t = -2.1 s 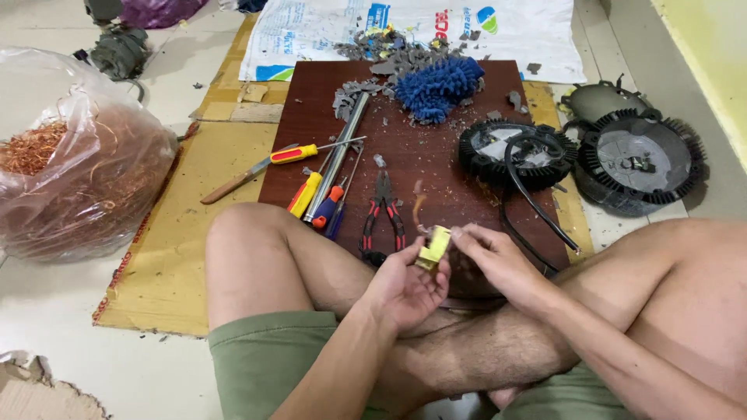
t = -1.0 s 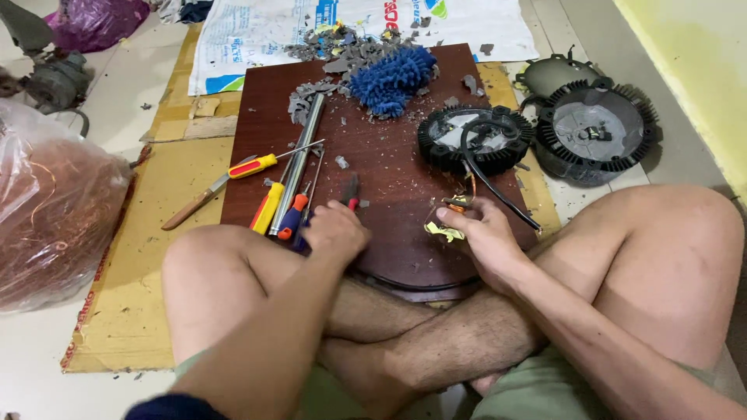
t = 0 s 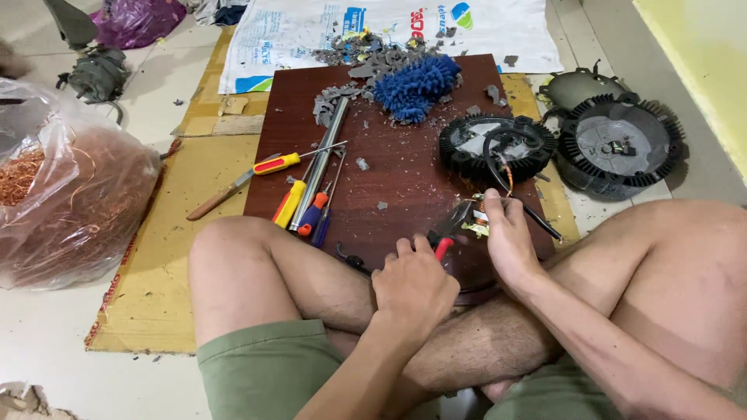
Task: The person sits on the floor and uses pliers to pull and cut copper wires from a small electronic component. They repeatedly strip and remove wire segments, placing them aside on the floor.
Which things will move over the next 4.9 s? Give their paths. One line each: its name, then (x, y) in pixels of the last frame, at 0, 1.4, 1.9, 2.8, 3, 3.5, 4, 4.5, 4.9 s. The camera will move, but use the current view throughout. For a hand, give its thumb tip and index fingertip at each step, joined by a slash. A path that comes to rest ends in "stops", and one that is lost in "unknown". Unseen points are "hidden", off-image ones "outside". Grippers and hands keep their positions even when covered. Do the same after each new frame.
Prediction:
red and black pliers: (446, 239) (459, 274) (446, 267) (433, 255) (438, 262) (440, 273) (455, 271) (470, 273) (430, 265)
small copper coil transformer with yellow tape: (482, 218) (480, 227) (486, 226) (478, 216) (486, 210) (477, 241) (485, 242) (504, 230) (479, 229)
left hand: (430, 272)/(416, 243) (472, 262)/(480, 276) (456, 252)/(470, 255) (440, 237)/(454, 242) (444, 240)/(464, 245) (449, 257)/(472, 264) (457, 252)/(477, 253) (460, 257)/(493, 261) (455, 268)/(459, 272)
right hand: (489, 190)/(490, 206) (474, 197)/(478, 234) (489, 182)/(478, 219) (475, 195)/(455, 204) (484, 190)/(467, 209) (467, 209)/(460, 227) (480, 196)/(467, 230) (500, 196)/(473, 218) (494, 189)/(468, 218)

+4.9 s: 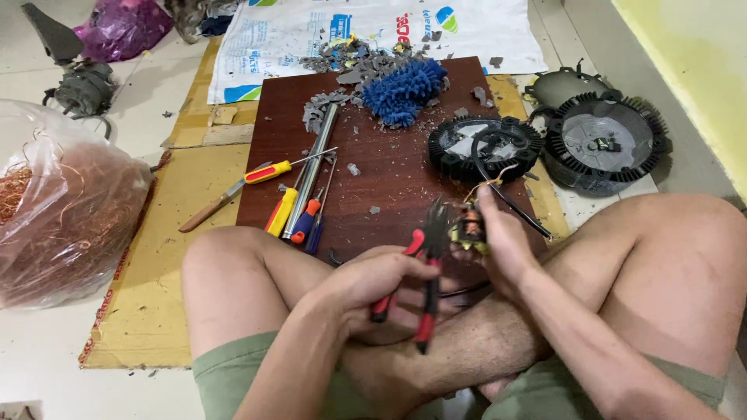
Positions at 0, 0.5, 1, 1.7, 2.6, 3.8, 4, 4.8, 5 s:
red and black pliers: (423, 266) (388, 228) (389, 218) stops
small copper coil transformer with yellow tape: (469, 229) (457, 236) (427, 252) (418, 274) (422, 253) (417, 268) stops
yellow and red screwdriver: (282, 210) (282, 210) (282, 210) (282, 210) (286, 193) (293, 211) stops
silver metal tube: (312, 169) (312, 169) (312, 169) (312, 169) (315, 176) (318, 183) stops
left hand: (446, 268)/(451, 272) (410, 242)/(391, 237) (435, 251)/(419, 253) (428, 253)/(417, 265) (299, 188)/(281, 181) (428, 264)/(416, 268) (424, 254)/(417, 262) (421, 254)/(415, 261) (426, 268)/(412, 263)
right hand: (482, 188)/(458, 218) (469, 202)/(457, 215) (433, 231)/(434, 223) (427, 260)/(423, 250) (440, 234)/(439, 236) (424, 249)/(430, 257) (422, 248)/(426, 257) (427, 247)/(425, 252) (433, 250)/(432, 258)

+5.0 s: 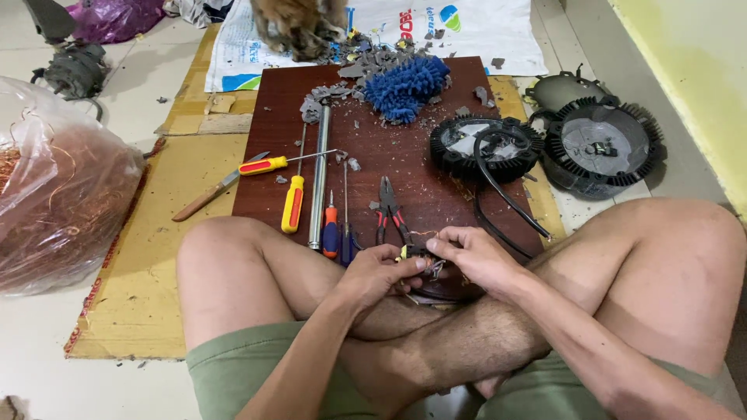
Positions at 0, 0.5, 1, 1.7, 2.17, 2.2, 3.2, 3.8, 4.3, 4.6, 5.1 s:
small copper coil transformer with yellow tape: (420, 260) (425, 269) (422, 273) (440, 254) (428, 248) (427, 249) (421, 253) (420, 244) (404, 266) stops
left hand: (426, 264)/(411, 259) (428, 279)/(418, 268) (426, 284)/(419, 270) (414, 269)/(442, 233) (438, 252)/(412, 257) (439, 252)/(408, 254) (431, 275)/(418, 263) (416, 261)/(407, 243) (411, 248)/(411, 258) (412, 251)/(410, 259) (406, 234)/(410, 259)
right hand: (432, 246)/(431, 255) (425, 247)/(434, 261) (426, 257)/(427, 265) (436, 222)/(428, 224) (436, 217)/(436, 227) (433, 219)/(434, 230) (419, 247)/(427, 260) (429, 236)/(426, 240) (421, 254)/(419, 250) (423, 258)/(416, 251) (420, 260)/(414, 252)

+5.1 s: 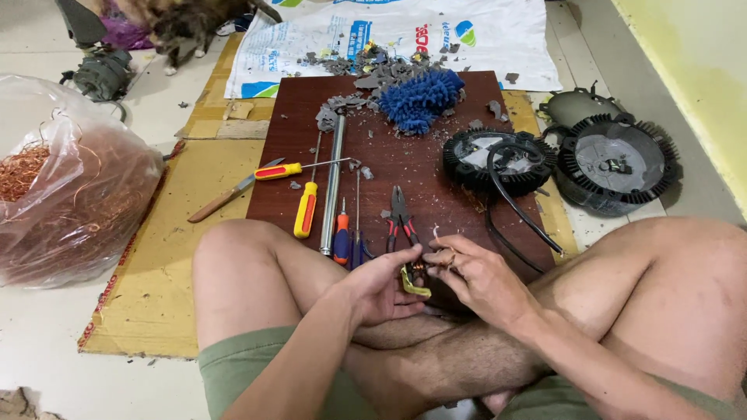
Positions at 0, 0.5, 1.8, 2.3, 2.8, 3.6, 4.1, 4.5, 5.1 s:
small copper coil transformer with yellow tape: (416, 276) (421, 274) (421, 278) (422, 272) (441, 241) (460, 241) (467, 243) (454, 258) (462, 259)
left hand: (421, 244)/(423, 269) (428, 247)/(429, 268) (426, 250)/(425, 266) (424, 246)/(425, 263) (427, 227)/(451, 249) (459, 213)/(447, 224) (461, 239)/(455, 233) (439, 250)/(428, 251) (449, 238)/(447, 253)
right hand: (435, 271)/(428, 262) (433, 258)/(432, 260) (431, 263)/(425, 256) (433, 259)/(431, 254) (439, 234)/(434, 232) (441, 226)/(442, 227) (452, 238)/(460, 244) (447, 240)/(447, 254) (445, 226)/(450, 254)

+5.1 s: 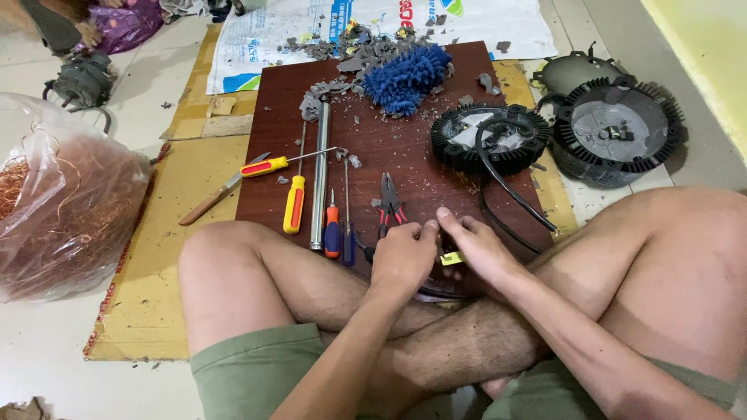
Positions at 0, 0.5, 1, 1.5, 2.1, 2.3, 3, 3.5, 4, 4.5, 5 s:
red and black pliers: (390, 210) (390, 210) (391, 210) (391, 195) (427, 232) (435, 232) (449, 234) (446, 246) (441, 266) (424, 281) (424, 285)
small copper coil transformer with yellow tape: (448, 245) (470, 231) (470, 218) (476, 221) (485, 218) (482, 214) (476, 217) (466, 220) (469, 222) (449, 239) (443, 247)
left hand: (433, 225)/(433, 240) (394, 242)/(377, 238) (406, 235)/(381, 222) (391, 223)/(373, 215) (416, 256)/(403, 246) (427, 248)/(409, 246) (434, 261)/(428, 249) (436, 273)/(434, 262) (456, 268)/(469, 257) (430, 295)/(440, 294) (432, 291)/(446, 283)
right hand: (427, 213)/(436, 240) (469, 198)/(470, 219) (461, 197)/(469, 202) (477, 198)/(463, 206) (485, 195)/(474, 206) (489, 189)/(475, 201) (476, 196)/(470, 204) (466, 193)/(476, 214) (474, 193)/(462, 234) (447, 203)/(441, 239) (430, 230)/(431, 247)

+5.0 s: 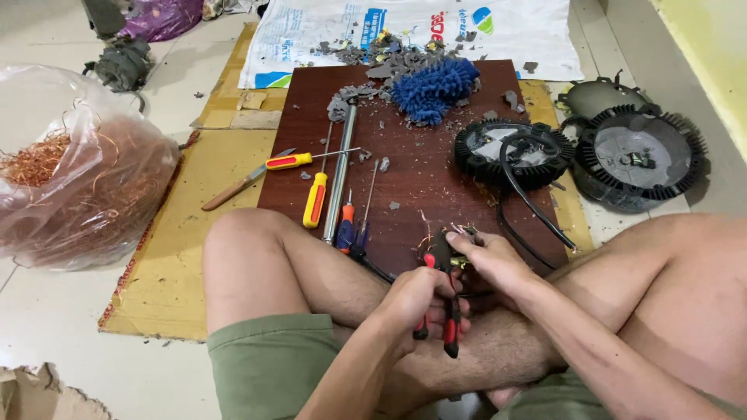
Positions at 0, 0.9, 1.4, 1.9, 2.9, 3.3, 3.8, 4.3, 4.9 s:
red and black pliers: (441, 286) (427, 275) (427, 264) (435, 258) (458, 273) (453, 272) (454, 267) (457, 272) (464, 257)
small copper coil transformer with yellow tape: (460, 252) (460, 240) (472, 229) (466, 227) (474, 227) (474, 227) (473, 221) (472, 231) (500, 223)
left hand: (449, 292)/(462, 287) (435, 284)/(455, 275) (429, 262)/(450, 264) (433, 294)/(425, 282) (476, 286)/(480, 291) (469, 271)/(484, 265) (472, 272)/(477, 272) (472, 272)/(486, 277) (470, 258)/(502, 242)
right hand: (449, 235)/(448, 251) (447, 234)/(452, 245) (477, 210)/(461, 218) (456, 222)/(466, 217) (476, 207)/(481, 228) (482, 212)/(468, 258) (486, 209)/(466, 245) (485, 211)/(483, 253) (503, 207)/(502, 245)

